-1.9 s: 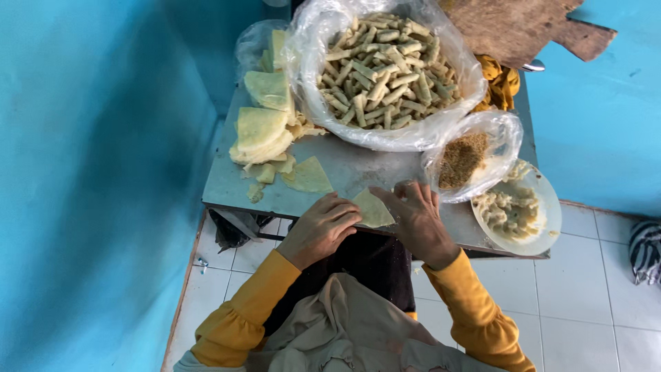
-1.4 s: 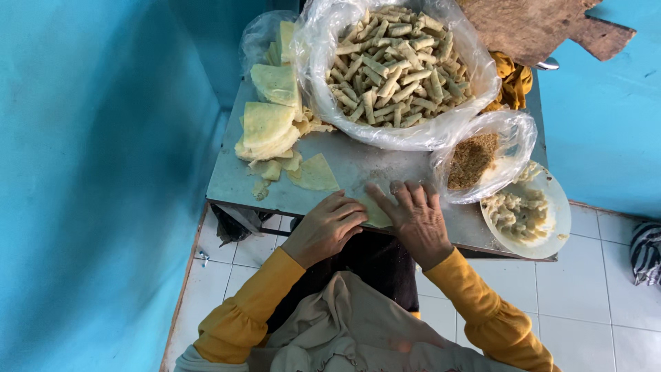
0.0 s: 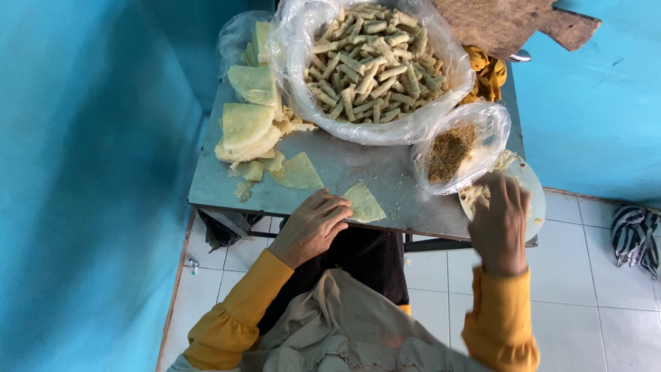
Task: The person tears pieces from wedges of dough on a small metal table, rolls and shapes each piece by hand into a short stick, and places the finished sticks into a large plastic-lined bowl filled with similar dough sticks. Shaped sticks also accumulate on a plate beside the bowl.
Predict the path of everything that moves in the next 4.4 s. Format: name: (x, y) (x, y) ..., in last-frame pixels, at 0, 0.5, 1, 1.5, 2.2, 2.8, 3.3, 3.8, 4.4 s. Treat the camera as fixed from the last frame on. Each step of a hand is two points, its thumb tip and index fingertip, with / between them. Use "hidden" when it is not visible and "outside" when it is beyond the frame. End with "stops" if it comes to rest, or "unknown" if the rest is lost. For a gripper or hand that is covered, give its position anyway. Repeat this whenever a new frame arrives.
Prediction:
thin triangular dough wrapper: (362, 204) (362, 204) (362, 204) (350, 201) (367, 204) (363, 198) (364, 192) (361, 188) (364, 184)
left hand: (345, 228)/(348, 214) (341, 218)/(331, 199) (343, 217)/(330, 201) (342, 213)/(334, 202) (350, 223)/(356, 209) (350, 215)/(357, 207) (357, 210)/(360, 202) (354, 202)/(358, 191) (356, 195)/(358, 189)
right hand: (481, 204)/(476, 186) (452, 150)/(460, 119) (442, 145)/(449, 121) (358, 207)/(363, 193) (387, 216)/(390, 191) (364, 218)/(367, 189) (369, 204)/(381, 180) (370, 196)/(381, 169) (377, 196)/(373, 167)

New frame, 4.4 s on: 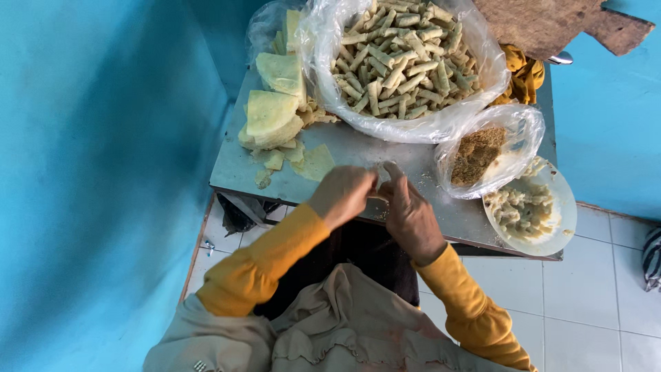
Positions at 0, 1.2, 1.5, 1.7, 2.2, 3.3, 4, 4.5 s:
thin triangular dough wrapper: (315, 162) (319, 157) (334, 171) (340, 174) (337, 169) (326, 168) (389, 192) (427, 201)
left hand: (370, 188)/(372, 183) (324, 164)/(322, 162) (339, 183)/(336, 171) (337, 166)/(334, 159) (335, 157)/(332, 152) (311, 151)/(315, 130) (315, 160)/(320, 151) (344, 183)/(349, 165)
right hand: (391, 190)/(390, 160) (397, 124)/(392, 89) (437, 96)/(451, 51) (436, 103)/(445, 69) (352, 92)/(368, 27) (391, 14)/outside (402, 190)/(416, 151) (422, 199)/(445, 160)

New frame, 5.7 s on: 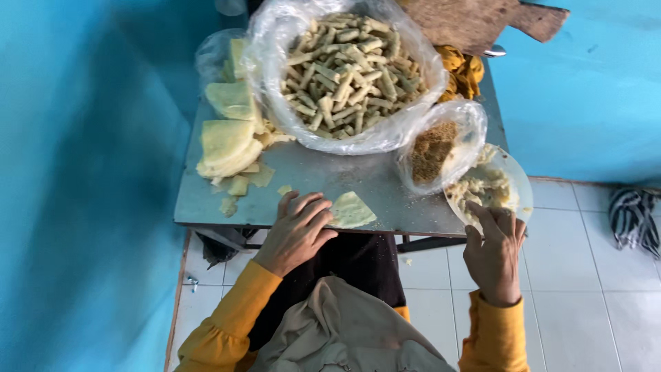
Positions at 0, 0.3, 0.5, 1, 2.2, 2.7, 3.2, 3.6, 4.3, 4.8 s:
thin triangular dough wrapper: (350, 211) (350, 211) (350, 211) (349, 217) (360, 202) (350, 208) (350, 208) (343, 206) (346, 207) (342, 204)
left hand: (335, 234)/(329, 220) (337, 233)/(335, 224) (337, 231)/(336, 221) (334, 239)/(330, 231) (337, 203)/(352, 194) (334, 225)/(337, 215) (328, 226)/(325, 221) (326, 223)/(326, 218) (337, 234)/(337, 218) (337, 230)/(340, 217)
right hand: (471, 230)/(470, 204) (466, 229)/(464, 197) (466, 228)/(463, 205) (383, 217)/(351, 194) (395, 193)/(392, 179) (422, 137)/(423, 121) (372, 182)/(377, 176) (364, 213)/(354, 198) (364, 216)/(359, 187) (353, 219)/(358, 193)

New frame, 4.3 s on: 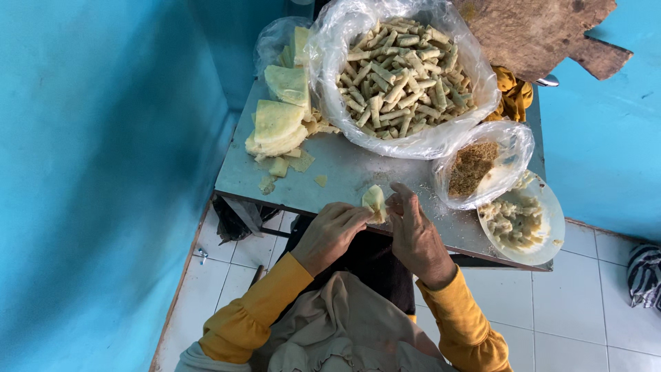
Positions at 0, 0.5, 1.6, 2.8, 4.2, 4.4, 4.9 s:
small stack of dough wrappers: (278, 121) (278, 121) (278, 121) (278, 121) (273, 117) (264, 122) (278, 110)
left hand: (364, 228)/(368, 213) (364, 225)/(370, 212) (369, 207)/(373, 199) (369, 218)/(370, 199) (273, 131)/(253, 103) (272, 135)/(248, 107) (279, 137)/(248, 109)
right hand: (394, 215)/(396, 185) (383, 216)/(396, 190) (381, 206)/(386, 170) (386, 211)/(380, 175) (229, 71)/(220, 12) (228, 118)/(194, 41) (246, 87)/(240, 34)

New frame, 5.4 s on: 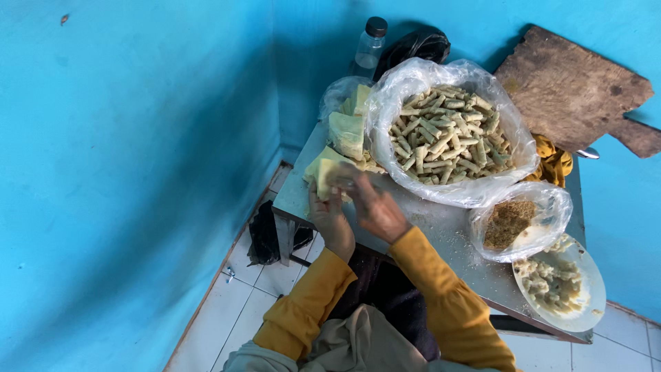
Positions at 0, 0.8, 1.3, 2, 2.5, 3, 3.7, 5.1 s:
small stack of dough wrappers: (330, 176) (394, 266) (465, 273) (411, 261) (410, 240) (412, 226) (415, 233) (355, 169)
left hand: (333, 160)/(316, 140) (392, 257)/(423, 226) (353, 240)/(386, 218) (405, 237)/(430, 229) (407, 221)/(417, 212) (428, 213)/(419, 194) (432, 203)/(431, 194) (431, 223)/(434, 211)
right hand: (332, 177)/(327, 137) (419, 292)/(437, 266) (485, 283)/(500, 256) (441, 269)/(457, 224) (431, 244)/(456, 216) (443, 215)/(463, 190) (450, 211)/(465, 185) (547, 255)/(566, 228)

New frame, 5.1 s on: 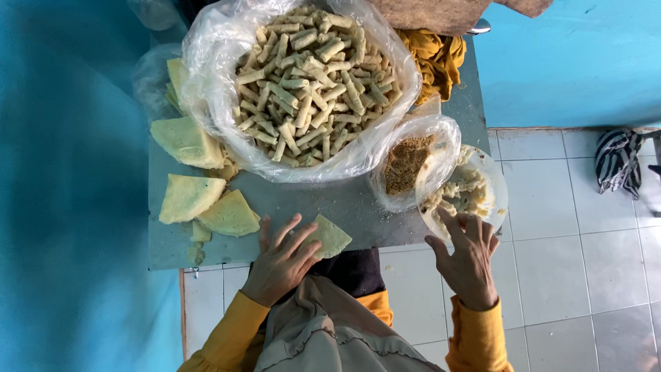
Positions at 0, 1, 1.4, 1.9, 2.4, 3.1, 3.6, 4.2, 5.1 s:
left hand: (318, 262)/(316, 249) (293, 255)/(294, 248) (290, 258)/(290, 251) (292, 256)/(291, 249) (293, 256)/(292, 251) (296, 260)/(293, 256) (304, 263)/(299, 257) (297, 260)/(293, 257) (298, 267)/(301, 256)
right hand: (429, 242)/(440, 209) (330, 233)/(306, 210) (327, 230)/(302, 212) (332, 231)/(304, 212) (334, 234)/(299, 219) (338, 245)/(315, 239) (399, 172)/(396, 154) (328, 228)/(328, 216) (334, 261)/(319, 248)

